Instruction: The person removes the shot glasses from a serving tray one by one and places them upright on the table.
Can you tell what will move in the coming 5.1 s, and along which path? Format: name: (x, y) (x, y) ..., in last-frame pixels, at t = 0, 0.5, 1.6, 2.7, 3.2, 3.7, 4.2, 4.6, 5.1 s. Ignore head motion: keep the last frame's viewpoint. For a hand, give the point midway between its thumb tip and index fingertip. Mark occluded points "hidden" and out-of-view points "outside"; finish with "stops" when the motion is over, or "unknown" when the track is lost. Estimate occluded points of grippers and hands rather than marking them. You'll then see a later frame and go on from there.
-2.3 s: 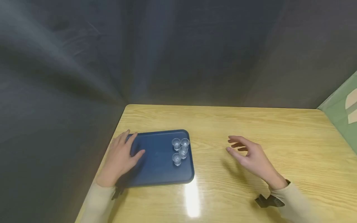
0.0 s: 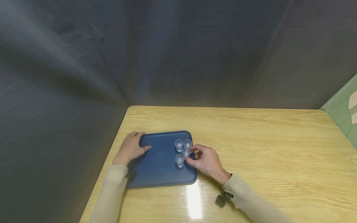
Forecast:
clear shot glass: (186, 153) (189, 154) (204, 149) (237, 142) (254, 139) (273, 140) (284, 142) stops
right hand: (191, 155) (193, 155) (210, 150) (241, 139) (259, 138) (279, 139) (291, 141) stops

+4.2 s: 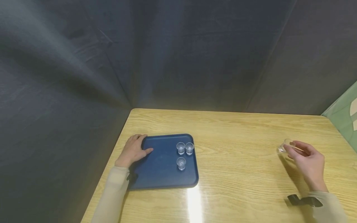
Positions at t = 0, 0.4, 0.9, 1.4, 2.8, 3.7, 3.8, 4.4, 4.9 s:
right hand: (293, 145) (291, 147) (292, 147) (293, 139) (221, 152) (191, 162) (189, 163) (184, 163) (184, 164)

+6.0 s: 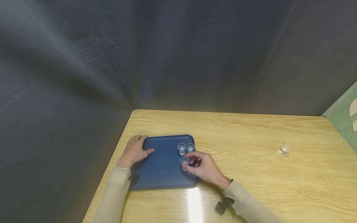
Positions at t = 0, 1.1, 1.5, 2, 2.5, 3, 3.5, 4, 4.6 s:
clear shot glass: (185, 163) (198, 158) (205, 158) (212, 157) (224, 155) (237, 154) (248, 153) (264, 153) (283, 153)
right hand: (188, 163) (201, 158) (208, 157) (216, 155) (228, 153) (242, 152) (253, 150) (270, 151) (290, 150)

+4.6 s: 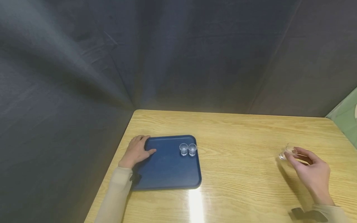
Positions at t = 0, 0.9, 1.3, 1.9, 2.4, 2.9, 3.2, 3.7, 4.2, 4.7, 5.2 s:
right hand: (293, 151) (296, 156) (295, 155) (294, 146) (276, 143) (258, 144) (248, 144) (232, 146) (220, 147) (208, 149) (201, 150)

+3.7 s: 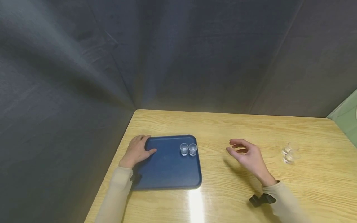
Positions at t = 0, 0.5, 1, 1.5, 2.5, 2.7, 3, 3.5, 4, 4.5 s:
clear shot glass: (193, 149) (193, 149) (193, 149) (193, 149) (193, 149) (193, 149) (193, 149) (195, 150) (197, 150) (201, 149)
right hand: (232, 146) (220, 148) (209, 149) (201, 150) (196, 149) (195, 150) (195, 150) (197, 150) (199, 150) (203, 149)

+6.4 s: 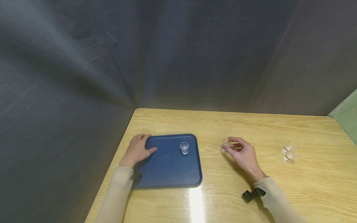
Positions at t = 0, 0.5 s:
clear shot glass: (226, 146) (239, 143)
right hand: (230, 143) (243, 140)

